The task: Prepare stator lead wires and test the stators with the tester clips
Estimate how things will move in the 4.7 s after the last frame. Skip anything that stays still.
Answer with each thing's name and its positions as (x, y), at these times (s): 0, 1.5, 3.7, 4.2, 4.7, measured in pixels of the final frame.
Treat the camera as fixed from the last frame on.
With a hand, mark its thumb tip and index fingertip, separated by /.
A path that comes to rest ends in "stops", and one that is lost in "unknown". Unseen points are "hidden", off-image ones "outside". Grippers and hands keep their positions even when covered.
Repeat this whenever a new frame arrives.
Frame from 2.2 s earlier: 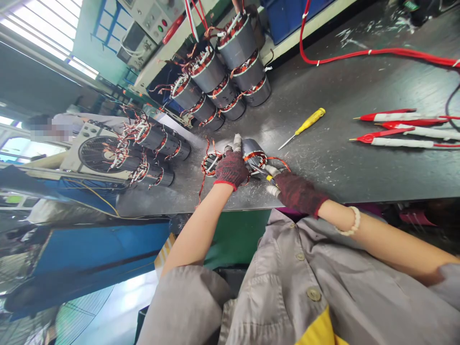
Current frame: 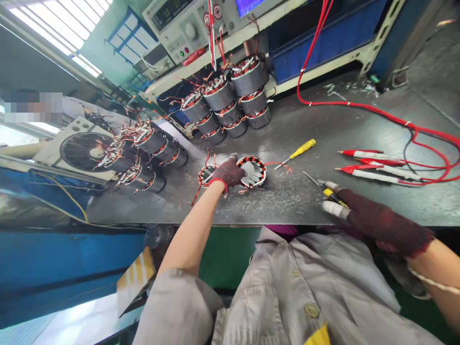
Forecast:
grey wound stator: (252, 172) (278, 181) hidden (248, 147) (248, 147)
yellow-handled pliers: (327, 193) hidden hidden (295, 161) (295, 161)
left hand: (245, 175)/(239, 163) (278, 197)/(278, 176) unknown
right hand: (326, 203)/(321, 186) (297, 170)/(297, 160) (205, 195)/(194, 196) (193, 197)/(190, 194) (232, 197)/(231, 196)

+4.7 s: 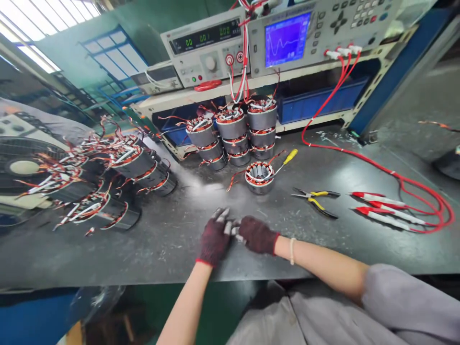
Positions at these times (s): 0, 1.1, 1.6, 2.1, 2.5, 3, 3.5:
grey wound stator: (259, 178) (205, 187) (197, 183) stops
yellow-handled pliers: (311, 197) (311, 197) (313, 184) (314, 174) (311, 169) (331, 175) (331, 175)
stack of three stators: (262, 129) (262, 129) (261, 127) (262, 128) (274, 159) (315, 187) (318, 195)
red and white test clip: (381, 218) (381, 218) (381, 218) (381, 218) (381, 218) (379, 214) (438, 304)
red and white test clip: (394, 211) (394, 211) (394, 211) (394, 211) (394, 211) (417, 236) outside
red and white test clip: (377, 199) (377, 199) (377, 199) (377, 199) (377, 199) (376, 199) outside
left hand: (226, 222)/(228, 210) (215, 189)/(208, 185) (268, 148)/(266, 157) (267, 150)/(265, 156) (277, 186)/(276, 198) (338, 236)/(333, 241) unknown
right hand: (240, 238)/(237, 235) (310, 202)/(305, 191) (314, 186)/(310, 178) (313, 177)/(310, 169) (312, 177)/(309, 168) (377, 219)/(370, 196) outside

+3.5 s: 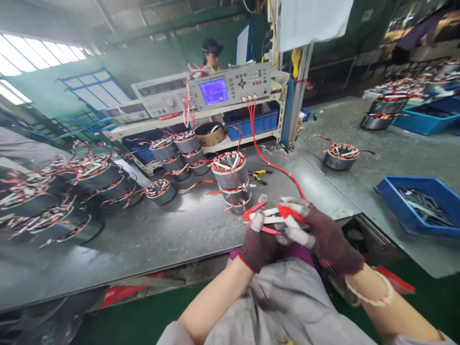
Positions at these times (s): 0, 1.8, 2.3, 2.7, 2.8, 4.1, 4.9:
red and white test clip: (263, 220) hidden (216, 200) (185, 186) (186, 186) (203, 211) (211, 212)
red and white test clip: (280, 216) (262, 208) (258, 172) (231, 169) (226, 168) (250, 155) (259, 166)
red and white test clip: (291, 213) (255, 146) (255, 146) (255, 146) (255, 146) (249, 145) (254, 165)
right hand: (291, 223)/(285, 203) (243, 229)/(245, 188) (255, 183)/(249, 158) unknown

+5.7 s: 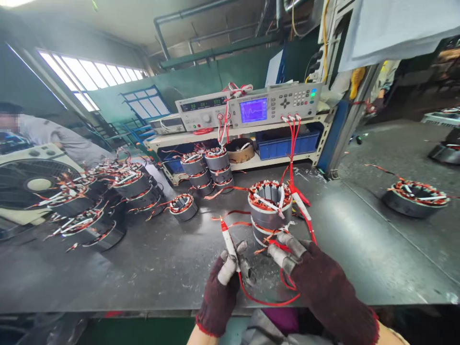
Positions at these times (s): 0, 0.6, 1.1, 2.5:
red and white test clip: (229, 241) (228, 240) (265, 289) (232, 248)
red and white test clip: (280, 247) (280, 247) (302, 201) (270, 259)
red and white test clip: (299, 202) (299, 202) (296, 199) (311, 233)
left hand: (237, 257)/(243, 249) (237, 257)/(242, 248) (279, 324)/(282, 306) (242, 263)/(246, 256)
right hand: (296, 262)/(275, 255) (295, 262)/(274, 254) (298, 208)/(299, 189) (291, 278)/(282, 287)

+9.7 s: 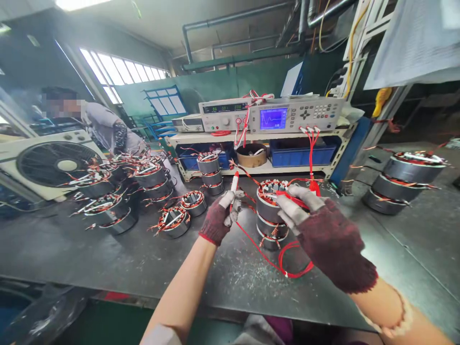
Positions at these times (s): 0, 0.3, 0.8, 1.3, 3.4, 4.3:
red and white test clip: (234, 184) (235, 179) (237, 178) (270, 269) (299, 304) (249, 237)
red and white test clip: (291, 199) (272, 201) (271, 202) (338, 208) (337, 209) hidden
left hand: (239, 192)/(243, 197) (235, 192)/(241, 194) (238, 191)/(243, 192) (279, 309)/(280, 292) outside (260, 258)/(265, 250)
right hand: (293, 219)/(274, 202) (287, 216)/(269, 205) (282, 218)/(267, 205) (325, 207)/(331, 191) (322, 207)/(325, 194) unknown

